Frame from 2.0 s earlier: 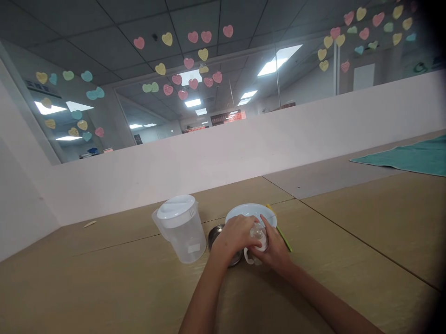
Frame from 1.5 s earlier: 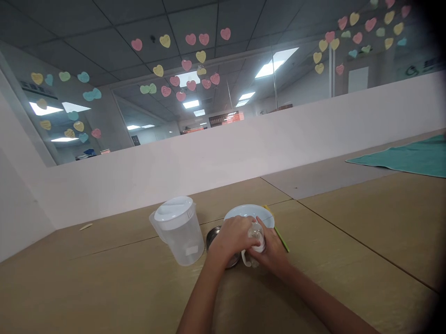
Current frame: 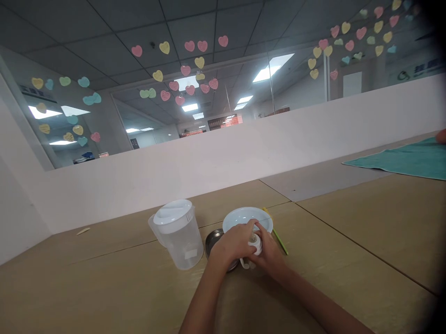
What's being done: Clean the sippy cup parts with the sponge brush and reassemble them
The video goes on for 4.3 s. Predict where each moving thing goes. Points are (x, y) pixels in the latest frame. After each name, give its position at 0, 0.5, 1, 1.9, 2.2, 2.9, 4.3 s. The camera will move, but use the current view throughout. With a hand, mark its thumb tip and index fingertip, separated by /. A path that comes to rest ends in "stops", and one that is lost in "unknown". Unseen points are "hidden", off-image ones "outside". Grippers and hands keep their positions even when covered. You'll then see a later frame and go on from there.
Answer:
white screw ring: (256, 245) (255, 243) (254, 241) (243, 217) (239, 210) (241, 212) (240, 215)
translucent silicone nipple: (253, 238) (254, 236) (253, 234) (240, 207) (234, 202) (237, 205) (238, 212)
left hand: (253, 252)/(259, 222) (262, 258)/(255, 220) (254, 256)/(250, 217) (247, 222)/(242, 196) (242, 215)/(234, 189) (248, 217)/(242, 199) (248, 222)/(243, 208)
right hand: (247, 250)/(253, 223) (247, 249)/(255, 222) (246, 248)/(254, 221) (244, 249)/(252, 224) (245, 248)/(250, 228) (254, 237)/(249, 222) (260, 227)/(255, 223)

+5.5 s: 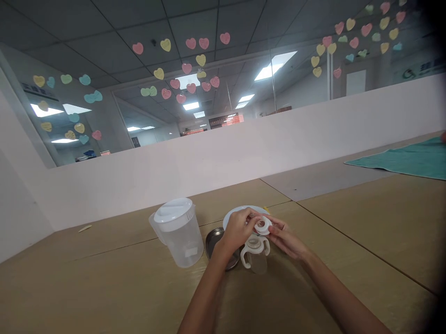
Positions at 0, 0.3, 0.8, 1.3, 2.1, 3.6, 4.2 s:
clear plastic pitcher with white lid: (178, 232) (178, 232) (178, 232) (178, 232) (191, 222) (201, 219) (216, 220)
white screw ring: (263, 225) (267, 216) (265, 229) (248, 233) stops
translucent silicone nipple: (258, 222) (241, 212) hidden hidden hidden hidden hidden
thin straw with white weight: (252, 227) (252, 227) (243, 218) stops
left hand: (259, 216)/(262, 217) (248, 215)/(247, 211) (230, 213)/(229, 207) (153, 208)/(152, 212) (176, 199)/(171, 194) (189, 197)/(183, 190) (217, 195)/(214, 183)
right hand: (269, 228)/(258, 215) (272, 217)/(264, 212) (260, 227)/(263, 226) (265, 223)/(265, 224) (260, 232)/(265, 246) stops

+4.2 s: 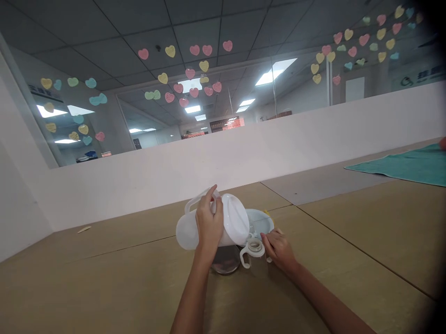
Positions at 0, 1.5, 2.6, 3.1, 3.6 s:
clear plastic pitcher with white lid: (217, 223) (199, 219) (181, 232) stops
yellow sponge brush with green handle: (275, 225) (275, 225) (275, 225) (275, 225) (279, 206)
left hand: (219, 198)/(216, 186) (179, 199)/(172, 193) unknown
right hand: (263, 236)/(267, 248) (262, 236)/(266, 248) (271, 228)/(270, 237) (275, 235)/(275, 227) (282, 226)/(282, 223)

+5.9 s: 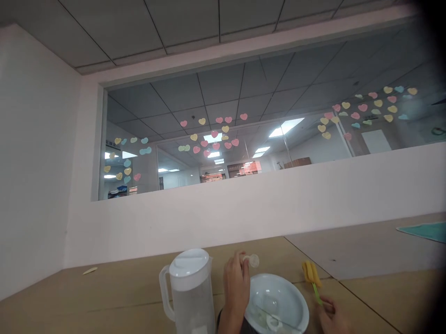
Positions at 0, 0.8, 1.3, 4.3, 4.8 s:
thin straw with white weight: (249, 260) (258, 262) (264, 268) hidden hidden
yellow sponge brush with green handle: (316, 291) (285, 275) stops
left hand: (245, 258)/(246, 255) (255, 266)/(259, 263) (264, 272)/(267, 270) unknown
right hand: (319, 301)/(319, 299) (302, 305)/(293, 293) (303, 305)/(294, 293) (305, 306)/(298, 295) (307, 305)/(300, 294)

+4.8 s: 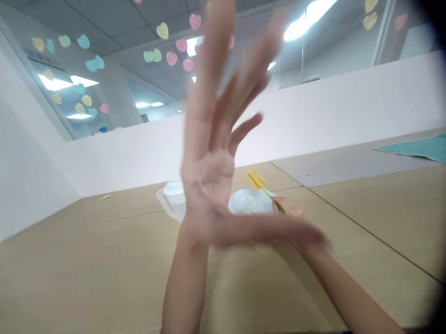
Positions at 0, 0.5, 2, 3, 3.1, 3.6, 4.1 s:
clear dome cap: hidden (251, 207) (223, 215) hidden hidden (226, 217) hidden
translucent silicone nipple: hidden hidden hidden (241, 209) (239, 204) (227, 194) (226, 218)
left hand: (291, 183)/(230, 96) (254, 206)/(255, 198) (222, 215)/(222, 208) (240, 209)/(242, 210) (239, 206)/(241, 207) (228, 192)/(230, 194) (224, 218)/(229, 219)

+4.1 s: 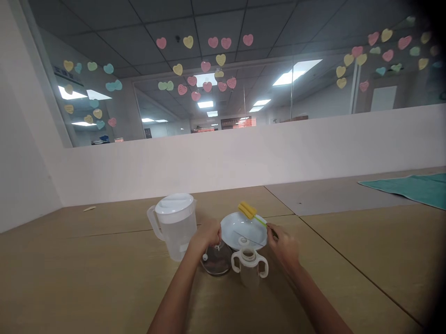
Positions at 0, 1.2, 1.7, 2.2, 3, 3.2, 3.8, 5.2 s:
sippy cup body with white handles: (249, 267) (249, 267) (249, 267) (249, 267) (249, 267) (249, 267) (249, 267) (237, 219)
white screw ring: (243, 241) (243, 242) (241, 241) (237, 212) (215, 243) (216, 251) (218, 256) (219, 256)
translucent silicone nipple: (217, 243) hidden hidden (219, 253) stops
yellow sponge brush with green handle: (258, 218) (259, 220) (257, 220) (260, 217) (257, 221) (256, 221) (256, 219) (270, 214)
left hand: (215, 242)/(220, 245) (241, 239)/(241, 240) (246, 242)/(240, 245) (237, 208)/(238, 211) (216, 246)/(217, 237) (221, 250)/(220, 244) (225, 248)/(223, 244) (246, 224)/(240, 209)
right hand: (270, 228)/(268, 225) (271, 228)/(268, 226) (270, 228)/(267, 225) (272, 228)/(270, 227) (271, 231)/(269, 228) (271, 232)/(269, 229) (270, 231)/(268, 228) (281, 223)/(277, 227)

